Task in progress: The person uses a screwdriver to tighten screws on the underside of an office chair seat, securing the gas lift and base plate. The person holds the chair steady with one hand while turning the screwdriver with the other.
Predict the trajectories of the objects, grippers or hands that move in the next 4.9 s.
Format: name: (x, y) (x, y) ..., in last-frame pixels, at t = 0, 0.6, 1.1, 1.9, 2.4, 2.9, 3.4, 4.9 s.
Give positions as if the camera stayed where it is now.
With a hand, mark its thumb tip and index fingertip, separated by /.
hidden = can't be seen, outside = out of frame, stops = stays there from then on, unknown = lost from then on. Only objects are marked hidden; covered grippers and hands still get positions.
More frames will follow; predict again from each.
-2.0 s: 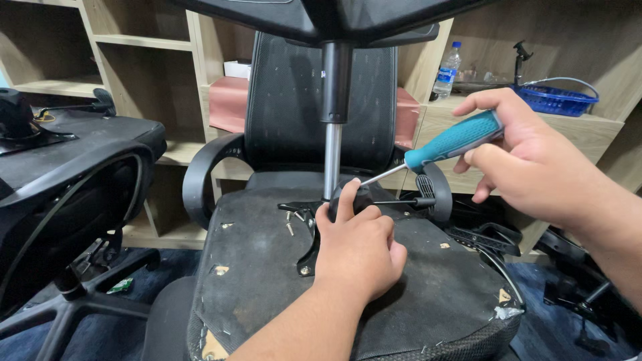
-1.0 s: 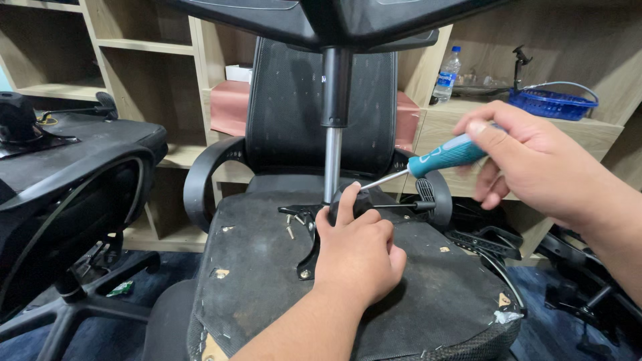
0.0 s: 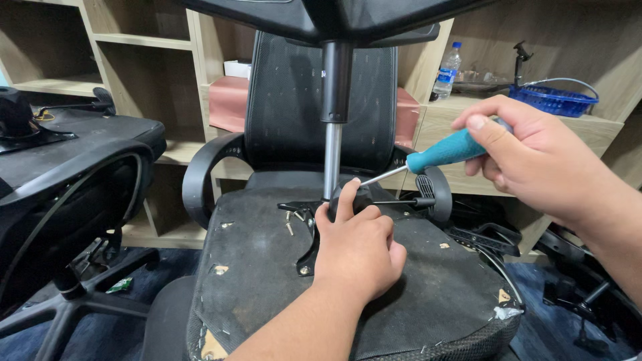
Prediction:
right hand: (478, 128)/(458, 130) (483, 147)/(469, 122) (484, 123)/(463, 127) (474, 149)/(466, 122) (466, 134)/(456, 123) (479, 123)/(451, 124) (474, 129)/(452, 134) (473, 145)/(462, 121)

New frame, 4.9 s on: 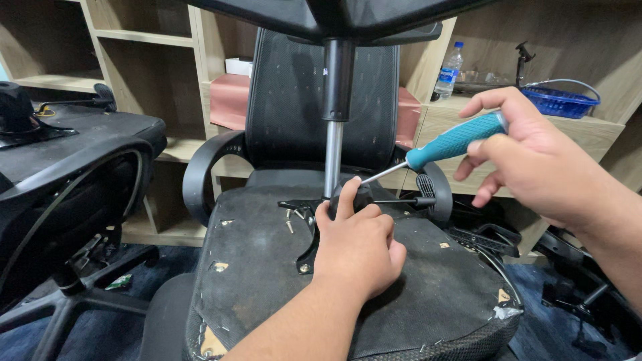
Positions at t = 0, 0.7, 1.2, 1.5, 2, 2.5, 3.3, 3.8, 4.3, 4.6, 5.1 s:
right hand: (476, 143)/(465, 119) (473, 136)/(461, 121) (479, 141)/(462, 121) (476, 133)/(462, 119) (481, 142)/(464, 122) (476, 125)/(461, 125) (471, 140)/(459, 123) (480, 130)/(462, 133) (476, 136)/(459, 133) (477, 124)/(449, 114) (478, 130)/(457, 132)

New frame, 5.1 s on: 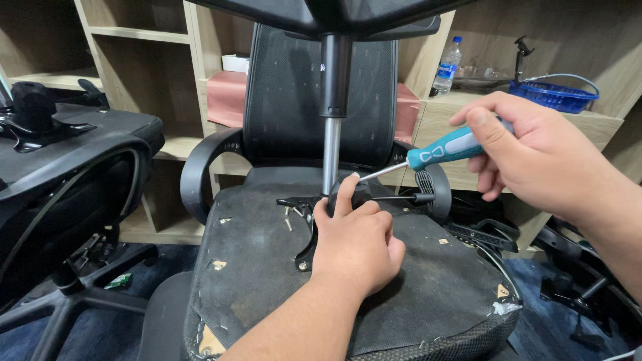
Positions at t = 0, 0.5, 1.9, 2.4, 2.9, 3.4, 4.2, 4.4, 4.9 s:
teal and grey screwdriver: (436, 151) (436, 150) (463, 119) (480, 151) (467, 175) (463, 174) (488, 185) (497, 188) (523, 197)
left hand: (390, 243)/(381, 244) (390, 242)/(381, 242) (385, 212)/(385, 188) (367, 226)/(328, 177) (369, 228)/(334, 180) (369, 226)/(335, 180) (367, 230)/(345, 176) stops
right hand: (477, 125)/(455, 127) (478, 127)/(457, 128) (521, 103)/(528, 74) (519, 119)/(522, 111) (479, 143)/(478, 143) (464, 150)/(473, 139) (478, 150)/(472, 146) (489, 144)/(481, 140) (534, 158)/(529, 150)

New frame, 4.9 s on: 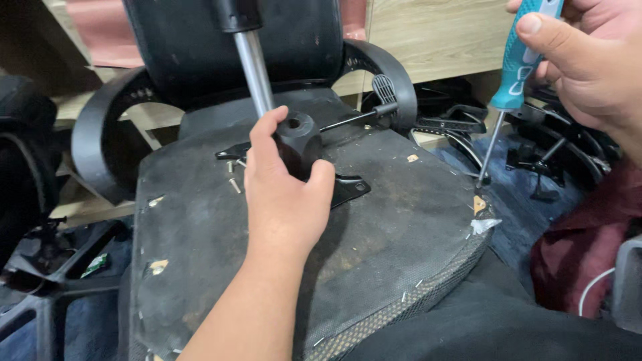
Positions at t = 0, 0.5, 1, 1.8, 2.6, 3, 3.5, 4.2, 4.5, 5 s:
teal and grey screwdriver: (512, 85) (542, 94) (504, 95) (461, 104) (466, 107) (467, 107) (468, 106) (493, 100) (520, 97) (540, 86)
small silver screw: (235, 186) (235, 186) hidden hidden hidden hidden hidden hidden hidden (456, 188)
left hand: (321, 166)/(280, 110) (319, 165)/(279, 109) (307, 173)/(270, 120) (240, 180)/(228, 178) (247, 187)/(227, 184) (238, 178)/(225, 183) (98, 76)/(105, 81) (448, 79)/(442, 66) (452, 163)/(439, 152) (456, 184)/(456, 171)
right hand: (530, 24)/(523, 11) (582, 34)/(561, 40) (551, 49)/(546, 40) (502, 62)/(492, 43) (506, 66)/(502, 52) (509, 67)/(503, 51) (512, 67)/(503, 53) (537, 55)/(528, 31) (560, 40)/(556, 41) (591, 38)/(571, 57)

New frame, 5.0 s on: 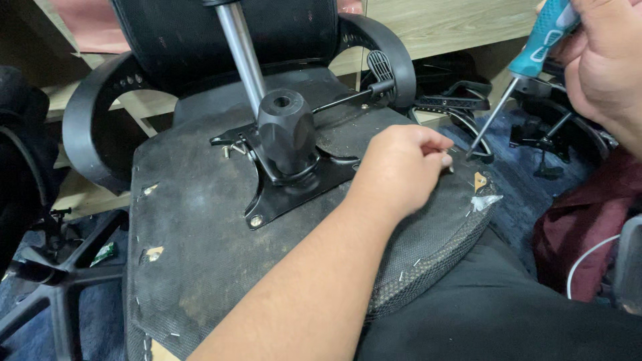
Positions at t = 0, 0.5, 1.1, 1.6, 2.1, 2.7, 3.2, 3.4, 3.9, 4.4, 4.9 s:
teal and grey screwdriver: (533, 55) (537, 56) (597, 29) (565, 50) (560, 51) (550, 56) (549, 60) (546, 63) (549, 59) stops
small silver screw: (448, 163) hidden hidden (488, 167) stops
left hand: (448, 159)/(448, 146) (484, 170)/(489, 158) (484, 177)/(487, 163) (483, 181)/(478, 178) (485, 177)/(479, 175) (496, 176)/(485, 176) stops
right hand: (585, 1)/(564, 22) (593, 2)/(573, 23) outside/(595, 23) outside/(600, 7) outside/(595, 10) outside outside/(574, 10) outside/(580, 5) outside/(581, 2) outside outside

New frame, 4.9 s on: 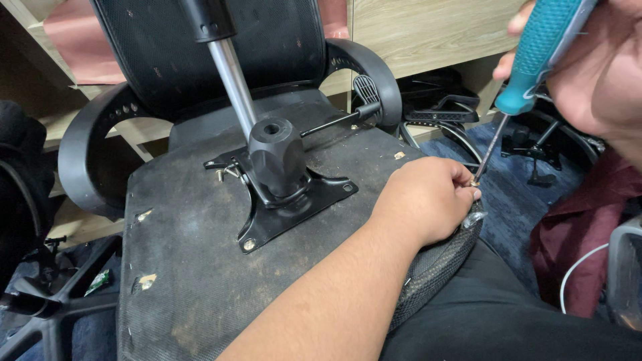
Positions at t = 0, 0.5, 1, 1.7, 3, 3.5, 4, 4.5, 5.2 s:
right hand: outside/(551, 24) outside/(549, 27) outside/(546, 22) (573, 9)/(554, 26) outside/(549, 7) (593, 3)/(536, 21) (591, 4)/(539, 27) (560, 14)/(543, 25) outside/(556, 8)

